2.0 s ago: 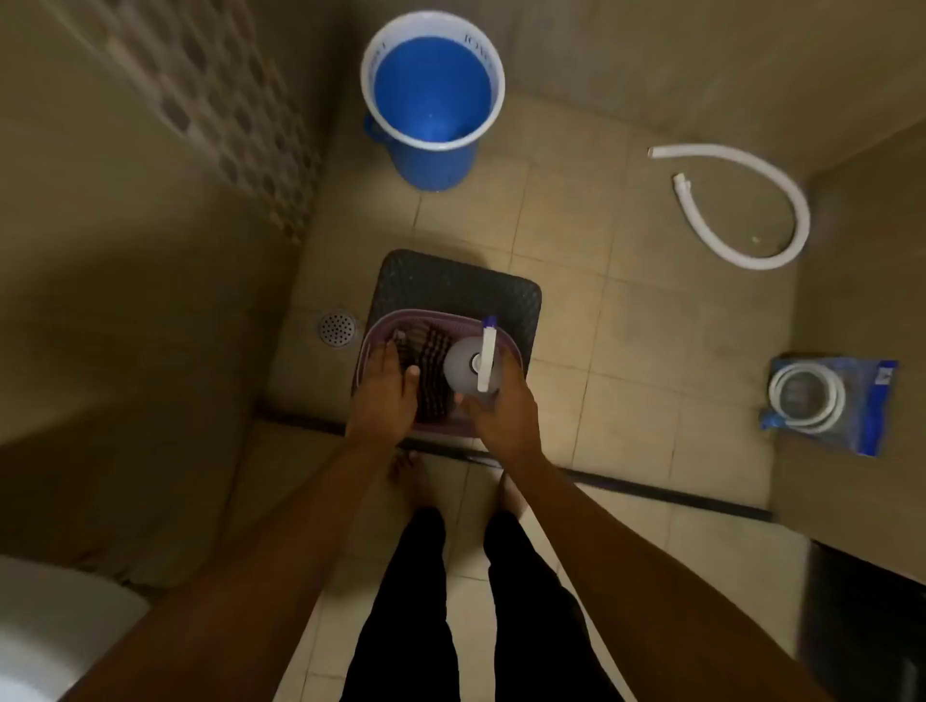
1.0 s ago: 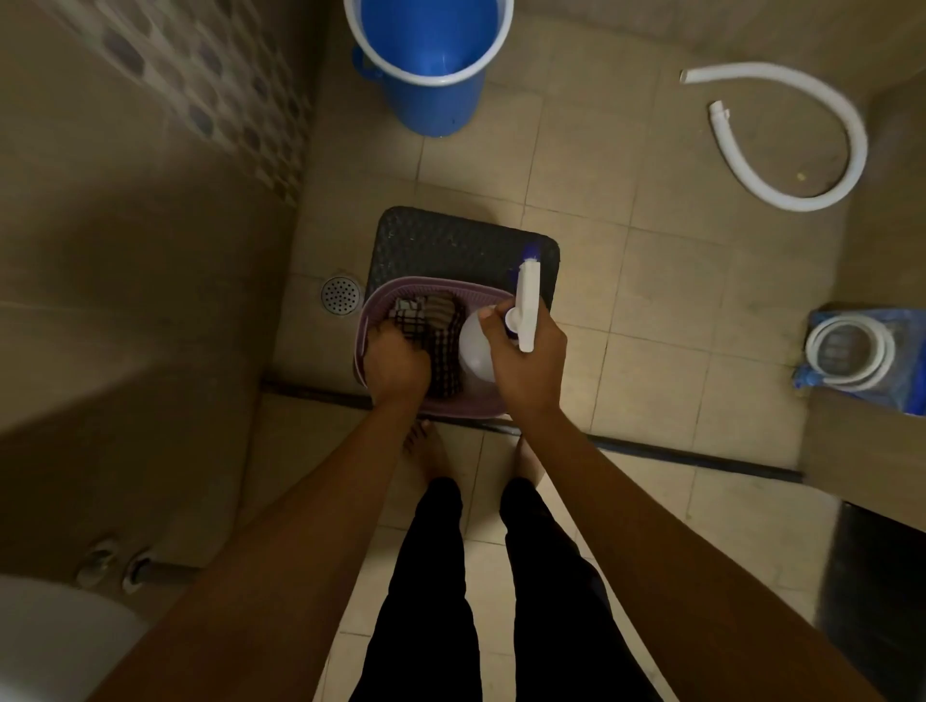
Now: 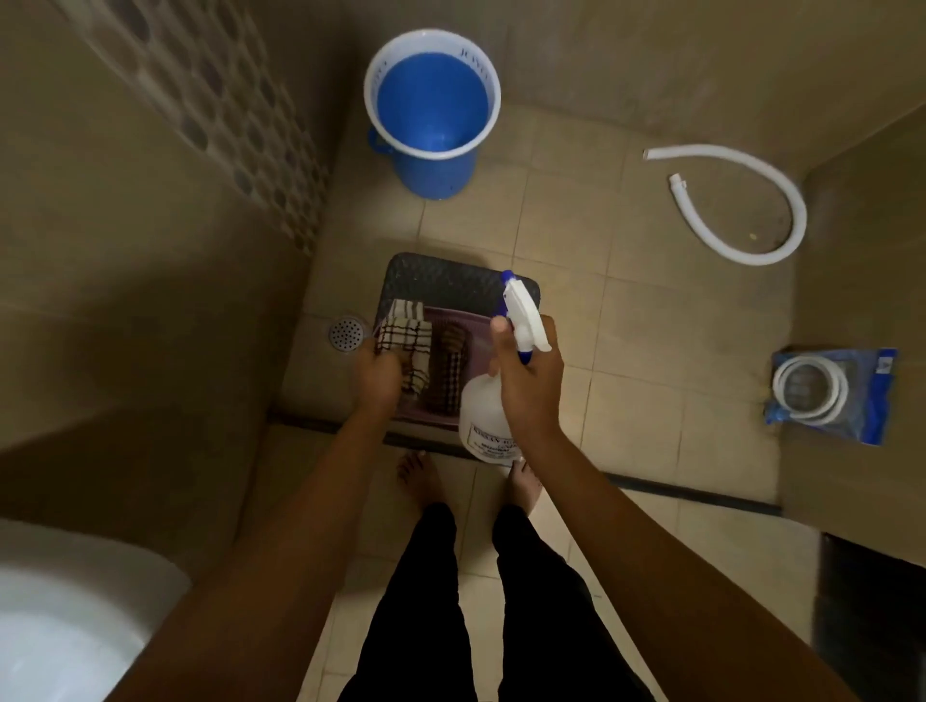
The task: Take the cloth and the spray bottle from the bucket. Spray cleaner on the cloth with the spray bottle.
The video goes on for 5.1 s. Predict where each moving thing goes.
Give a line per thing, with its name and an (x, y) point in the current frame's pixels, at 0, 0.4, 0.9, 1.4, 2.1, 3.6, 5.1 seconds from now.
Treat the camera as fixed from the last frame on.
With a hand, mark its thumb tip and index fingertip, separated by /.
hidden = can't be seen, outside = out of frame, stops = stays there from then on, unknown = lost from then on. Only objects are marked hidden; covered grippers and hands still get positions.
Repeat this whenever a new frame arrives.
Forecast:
white spray bottle with blue nozzle: (498, 394) (504, 387) (550, 350) hidden hidden hidden hidden
pale checkered cloth: (405, 344) (406, 313) (301, 228) hidden hidden hidden hidden
left hand: (402, 359)/(405, 342) (350, 272)/(412, 268) (195, 175)/(281, 125) unknown
right hand: (496, 322)/(506, 322) (514, 286)/(511, 290) (527, 122)/(517, 136) unknown

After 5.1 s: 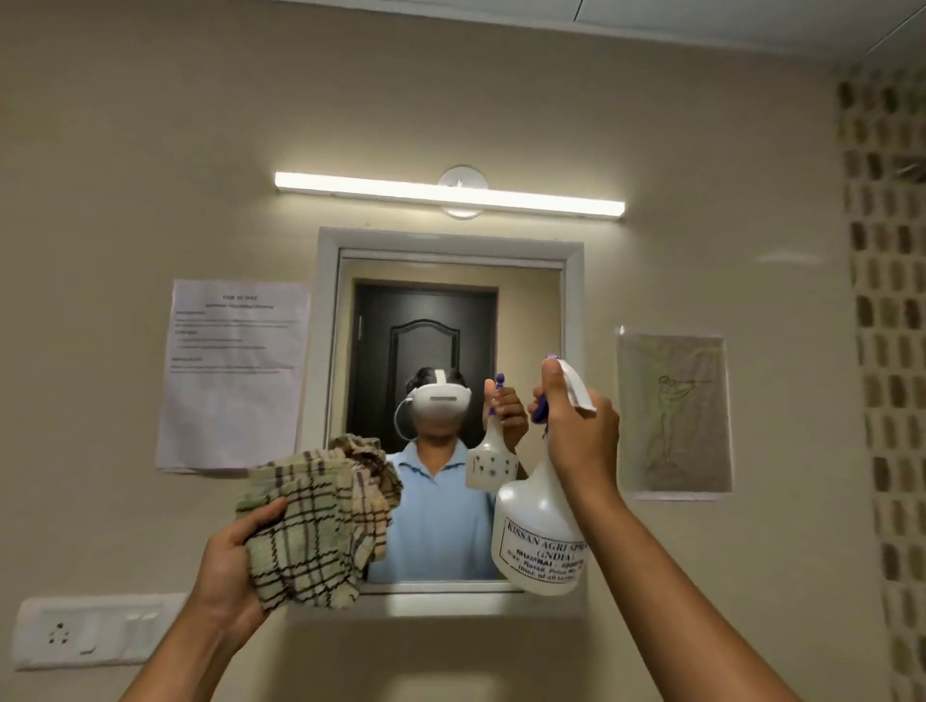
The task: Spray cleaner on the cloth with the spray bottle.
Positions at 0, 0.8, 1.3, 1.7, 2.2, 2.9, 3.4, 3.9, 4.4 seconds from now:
white spray bottle with blue nozzle: (544, 507) (552, 434) (478, 451) (394, 473) (446, 524) (549, 559) (389, 591) (418, 639) (575, 650)
pale checkered cloth: (317, 527) (337, 456) (306, 482) (271, 502) (290, 522) (374, 540) (232, 600) (246, 625) (356, 640)
left hand: (289, 505)/(326, 495) (311, 429)/(339, 427) (276, 456)/(311, 450) (246, 477)/(285, 466) (264, 495)/(302, 485) (351, 515)/(384, 505) (206, 568)/(248, 559) (221, 592)/(256, 587) (329, 606)/(365, 600)
right hand: (551, 359)/(531, 399) (573, 298)/(555, 338) (474, 310)/(466, 346) (384, 321)/(385, 363) (439, 376)/(431, 406) (558, 420)/(545, 457) (386, 434)/(382, 464) (416, 478)/(414, 495) (581, 495)/(570, 528)

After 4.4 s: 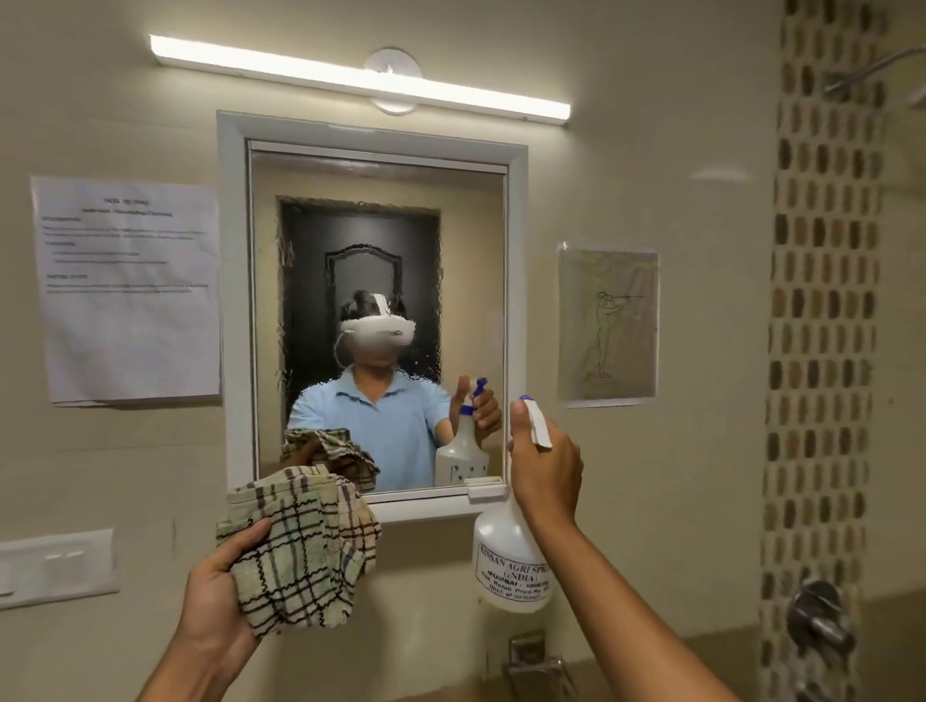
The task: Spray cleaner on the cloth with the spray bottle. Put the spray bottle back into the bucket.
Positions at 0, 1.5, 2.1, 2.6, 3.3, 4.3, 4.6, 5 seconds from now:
white spray bottle with blue nozzle: (514, 536) (450, 658) (529, 689) outside outside outside outside outside
pale checkered cloth: (301, 549) (270, 594) (377, 602) (573, 652) outside outside outside outside
left hand: (271, 521)/(307, 512) (237, 569)/(277, 554) (350, 571)/(385, 560) (538, 618)/(583, 617) outside outside outside outside
right hand: (522, 400)/(511, 432) (453, 490)/(453, 517) (527, 518)/(533, 566) (705, 614)/(711, 666) outside outside outside outside

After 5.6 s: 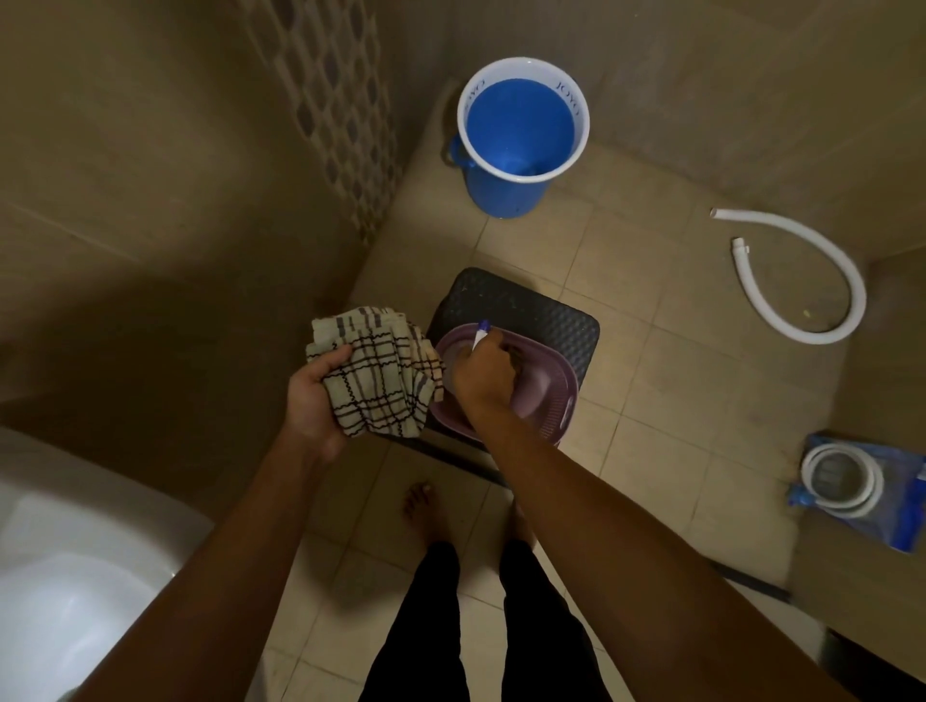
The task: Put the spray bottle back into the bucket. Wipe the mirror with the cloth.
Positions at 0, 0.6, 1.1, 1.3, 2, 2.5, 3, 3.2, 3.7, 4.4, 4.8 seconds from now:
white spray bottle with blue nozzle: (462, 363) (480, 386) (510, 422) (510, 422) hidden hidden hidden hidden hidden hidden hidden
pale checkered cloth: (376, 372) (400, 383) (348, 475) (238, 604) hidden hidden hidden hidden hidden hidden hidden
left hand: (351, 350)/(383, 337) (364, 353)/(409, 339) (342, 454)/(346, 405) (94, 644)/(100, 574) unknown
right hand: (470, 343)/(490, 334) (463, 320)/(435, 323) (354, 475)/(321, 420) (254, 591)/(205, 537) unknown

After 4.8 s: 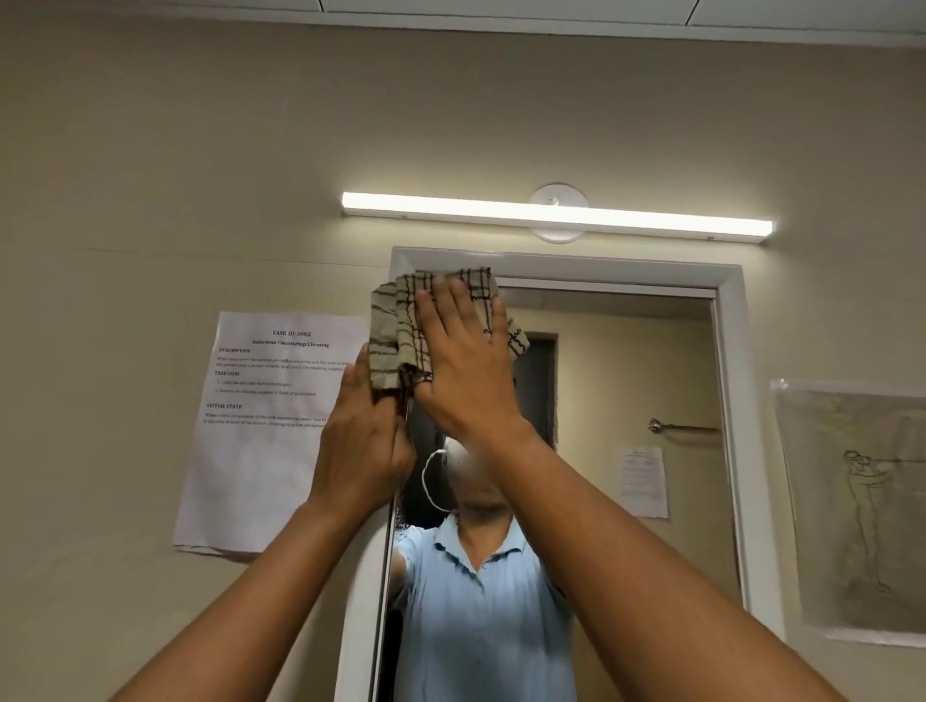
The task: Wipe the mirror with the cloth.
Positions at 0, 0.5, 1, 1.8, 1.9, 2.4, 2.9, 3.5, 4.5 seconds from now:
pale checkered cloth: (440, 330) (555, 359) (673, 438) (440, 374) (438, 399) (510, 451) (678, 443) (588, 473) (461, 574)
left hand: (399, 412)/(398, 360) (400, 410)/(390, 347) (393, 435)/(390, 363) (390, 452)/(393, 396) (393, 457)/(388, 395) (380, 479)/(381, 403) (374, 484)/(381, 411) (368, 512)/(378, 435) (390, 570)/(377, 492)
right hand: (399, 359)/(425, 287) (525, 397)/(539, 316) (626, 460)/(670, 391) (396, 403)/(427, 332) (391, 430)/(422, 357) (477, 502)/(494, 413) (629, 467)/(676, 398) (534, 498)/(586, 431) (428, 618)/(441, 527)

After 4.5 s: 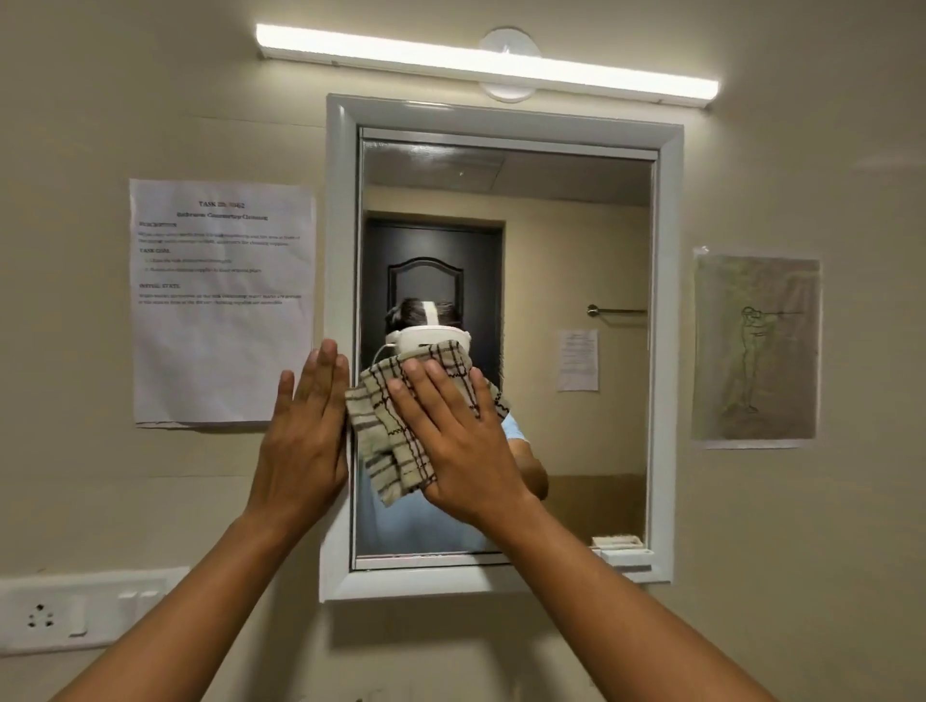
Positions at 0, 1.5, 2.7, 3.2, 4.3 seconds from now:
pale checkered cloth: (422, 418) (390, 366) (600, 464) (391, 438) (570, 496)
left hand: (359, 420)/(339, 354) (349, 464)/(345, 407) (346, 492)/(337, 426) (339, 507)/(341, 445) (331, 545)/(331, 468)
right hand: (396, 454)/(402, 382) (348, 398)/(381, 328) (549, 495)/(616, 432) (351, 466)/(396, 398) (538, 524)/(578, 458)

